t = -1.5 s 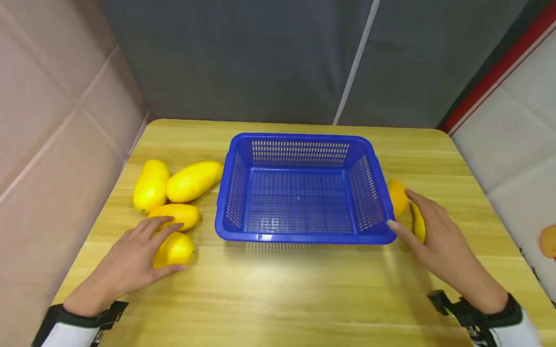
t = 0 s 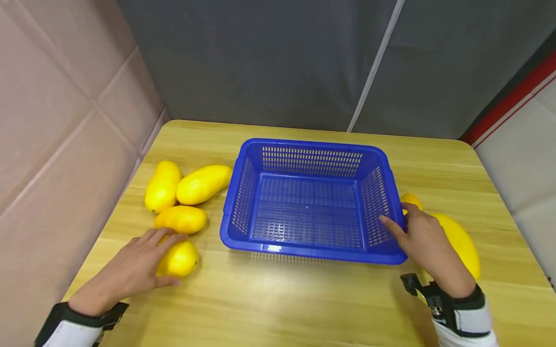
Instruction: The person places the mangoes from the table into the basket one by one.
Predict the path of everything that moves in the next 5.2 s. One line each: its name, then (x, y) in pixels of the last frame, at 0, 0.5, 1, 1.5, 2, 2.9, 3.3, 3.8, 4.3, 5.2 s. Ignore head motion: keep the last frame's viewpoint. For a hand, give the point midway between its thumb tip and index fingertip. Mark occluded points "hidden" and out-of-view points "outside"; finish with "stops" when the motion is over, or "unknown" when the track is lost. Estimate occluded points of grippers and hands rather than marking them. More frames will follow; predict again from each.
yellow mango: (203, 184) (203, 184) (203, 184) (203, 184) (203, 184) (207, 183) (207, 183) (207, 173) (207, 143) (253, 142)
left hand: (182, 261) (179, 248) (176, 220) (185, 196) (195, 185) (204, 183) (208, 182) (201, 171) (200, 143) (248, 140)

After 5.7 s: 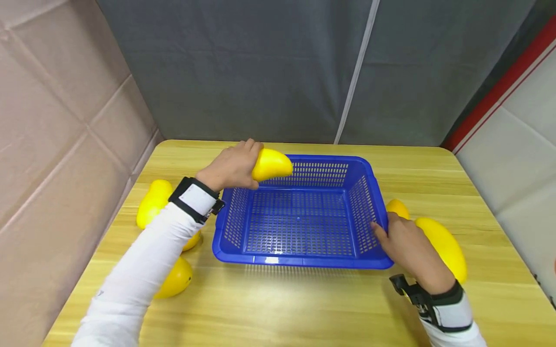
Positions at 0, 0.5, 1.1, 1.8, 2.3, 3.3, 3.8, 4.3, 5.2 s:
yellow mango: (262, 166) (275, 174) (276, 185) (277, 193) stops
left hand: (259, 166) (272, 175) (274, 184) (274, 192) (276, 192) (276, 190) (278, 184) (262, 166) (211, 164)

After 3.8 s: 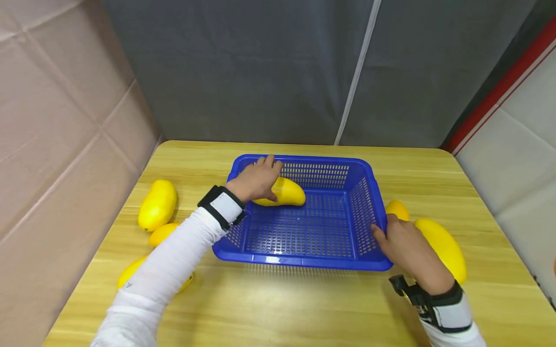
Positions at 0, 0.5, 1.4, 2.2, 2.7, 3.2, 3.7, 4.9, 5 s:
left hand: (278, 185) (263, 166) (212, 164) (173, 177) (164, 181) (161, 185) (155, 192) (153, 206) (153, 207)

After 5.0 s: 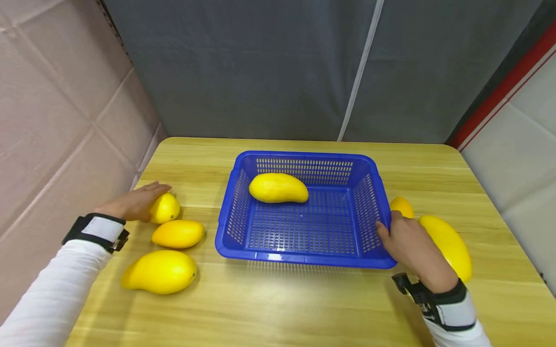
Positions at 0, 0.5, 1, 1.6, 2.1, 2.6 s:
yellow mango: (158, 205) (158, 205) (158, 201) (173, 180) (191, 161) (218, 155)
left hand: (155, 204) (162, 208) (162, 199) (175, 179) (194, 161) (219, 154)

